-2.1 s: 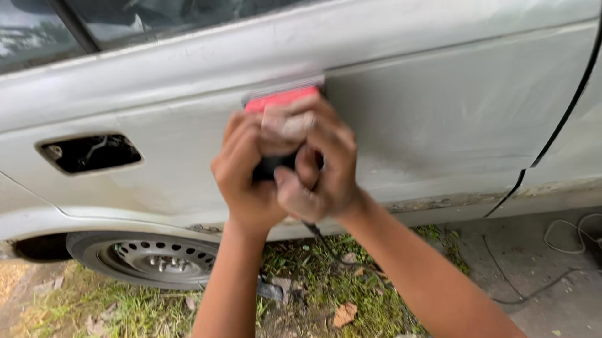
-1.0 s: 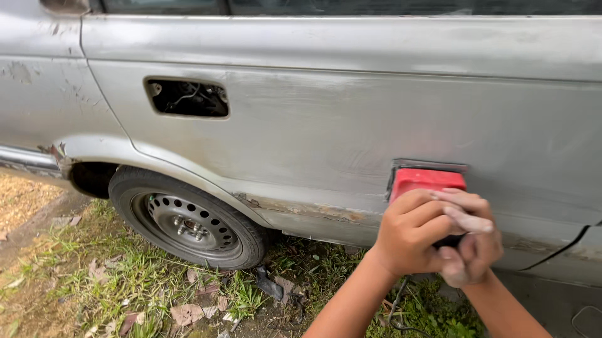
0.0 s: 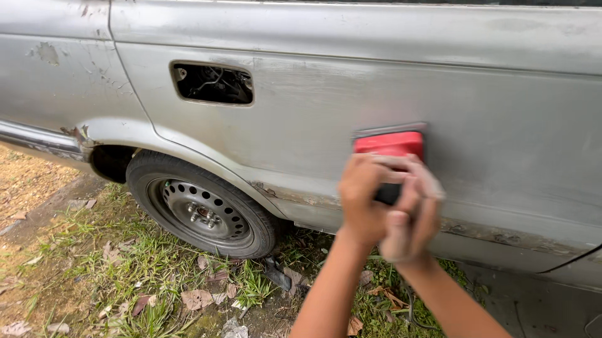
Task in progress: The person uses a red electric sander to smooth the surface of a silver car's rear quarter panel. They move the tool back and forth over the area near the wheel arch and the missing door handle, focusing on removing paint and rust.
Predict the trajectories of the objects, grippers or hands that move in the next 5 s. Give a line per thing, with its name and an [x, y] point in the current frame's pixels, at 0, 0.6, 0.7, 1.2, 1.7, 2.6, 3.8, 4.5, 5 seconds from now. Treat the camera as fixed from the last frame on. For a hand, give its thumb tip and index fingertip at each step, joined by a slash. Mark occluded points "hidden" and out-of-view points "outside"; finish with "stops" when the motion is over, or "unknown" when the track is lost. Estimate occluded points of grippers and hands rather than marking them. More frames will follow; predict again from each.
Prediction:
red electric sander: [388, 163] [325, 153] [302, 162] [297, 171] [286, 169] [281, 181] [223, 153] [235, 179] [317, 195]
left hand: [416, 183]/[407, 185] [326, 160]/[325, 167] [294, 163]/[294, 171] [273, 177]/[272, 178] [286, 164]/[283, 164] [259, 184]/[260, 184] [208, 153]/[202, 155] [217, 181]/[216, 179] [313, 206]/[305, 207]
right hand: [397, 219]/[408, 175] [310, 200]/[330, 163] [285, 212]/[303, 165] [324, 220]/[318, 173] unknown

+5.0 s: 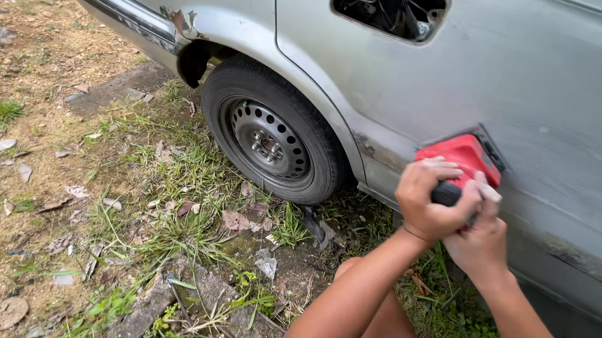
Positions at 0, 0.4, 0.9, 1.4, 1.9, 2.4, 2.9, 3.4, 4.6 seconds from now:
red electric sander: [458, 171] [382, 132] [534, 214] [382, 131] [507, 205] [360, 119] [469, 151] [373, 59] [429, 113]
left hand: [471, 184]/[458, 181] [367, 138]/[365, 138] [572, 243]/[557, 235] [360, 138]/[362, 139] [515, 219]/[501, 216] [336, 131]/[338, 125] [482, 163]/[469, 161] [352, 55]/[350, 56] [465, 130]/[414, 106]
right hand: [444, 220]/[463, 194] [384, 192]/[385, 143] [515, 276]/[567, 240] [397, 191]/[386, 135] [518, 266]/[549, 228] [377, 178]/[364, 126] [482, 214]/[505, 159] [380, 125]/[379, 66] [426, 180]/[435, 117]

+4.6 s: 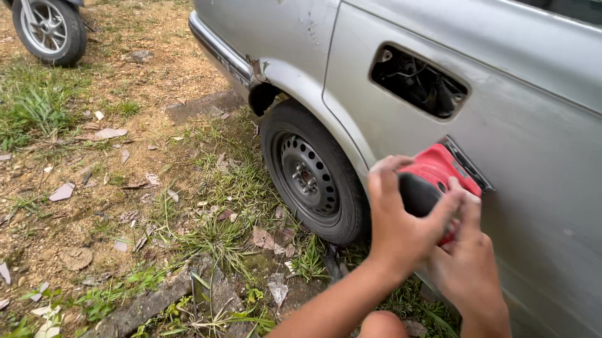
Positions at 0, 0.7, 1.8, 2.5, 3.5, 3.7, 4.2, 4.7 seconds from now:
red electric sander: [436, 183] [362, 112] [346, 97] [388, 125] [357, 102] [347, 100] [401, 142] [356, 107]
left hand: [458, 206]/[417, 174] [363, 137]/[352, 110] [343, 117]/[334, 95] [386, 155]/[384, 128] [352, 123]/[345, 98] [341, 119]/[334, 97] [397, 174]/[397, 142] [346, 128]/[341, 104]
right hand: [428, 245]/[452, 188] [366, 153]/[377, 114] [347, 140]/[352, 103] [393, 182]/[404, 135] [359, 147]/[368, 106] [352, 148]/[356, 104] [412, 202]/[428, 151] [360, 157]/[363, 110]

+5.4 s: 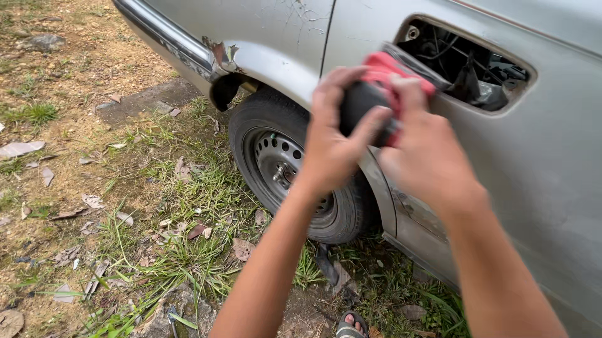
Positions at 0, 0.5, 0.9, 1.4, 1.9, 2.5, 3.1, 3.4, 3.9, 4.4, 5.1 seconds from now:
red electric sander: [388, 94] [467, 164] [408, 110] [442, 148] [376, 107] [446, 171] [365, 103] [478, 178] [355, 94] [456, 176] [363, 92]
left hand: [385, 123]/[369, 81] [481, 215]/[474, 170] [408, 142]/[385, 96] [455, 204]/[437, 153] [382, 140]/[354, 96] [465, 225]/[449, 175] [370, 133]/[349, 92] [506, 245]/[506, 190] [358, 121]/[342, 82] [481, 248]/[480, 192] [358, 128]/[344, 91]
right hand: [390, 153]/[393, 95] [475, 238]/[485, 162] [401, 177]/[416, 110] [438, 223]/[457, 147] [379, 169]/[381, 106] [438, 237]/[466, 174] [357, 170]/[371, 109] [436, 241]/[495, 197] [330, 139]/[360, 80] [420, 239]/[438, 216] [338, 143]/[359, 81]

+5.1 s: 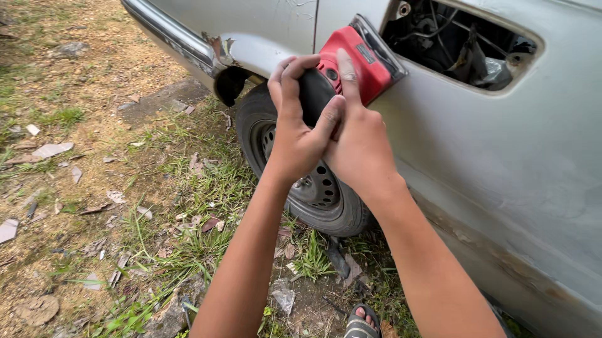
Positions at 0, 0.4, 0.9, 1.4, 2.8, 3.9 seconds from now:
red electric sander: [348, 73] [423, 189] [320, 68] [418, 193] [339, 133] [361, 141]
left hand: [341, 111]/[324, 72] [426, 246]/[428, 213] [328, 103]/[307, 63] [437, 253]/[448, 236] [356, 171]/[341, 143] [376, 186]/[361, 160]
right hand: [328, 129]/[347, 62] [402, 243]/[437, 199] [322, 121]/[344, 53] [366, 197]/[414, 135] [328, 195]/[353, 135] [348, 205]/[380, 147]

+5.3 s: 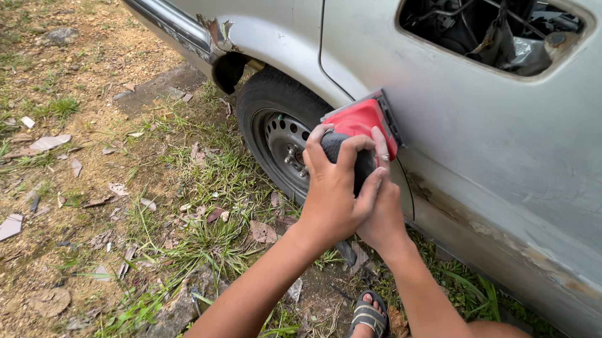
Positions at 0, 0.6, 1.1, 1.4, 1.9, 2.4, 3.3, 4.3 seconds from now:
red electric sander: [358, 134] [353, 139] [384, 138] [374, 143] [372, 160] [400, 154] [365, 127] [351, 76]
left hand: [382, 182]/[371, 151] [377, 179]/[365, 152] [409, 190]/[398, 160] [403, 193]/[393, 165] [399, 209]/[387, 188] [421, 209]/[415, 189] [384, 172]/[369, 147] [335, 64]/[320, 57]
right hand: [352, 186]/[380, 137] [346, 186]/[370, 136] [370, 196]/[409, 149] [364, 199]/[397, 151] [401, 225]/[441, 198] [371, 206]/[406, 174] [358, 179]/[380, 132] [347, 145]/[362, 55]

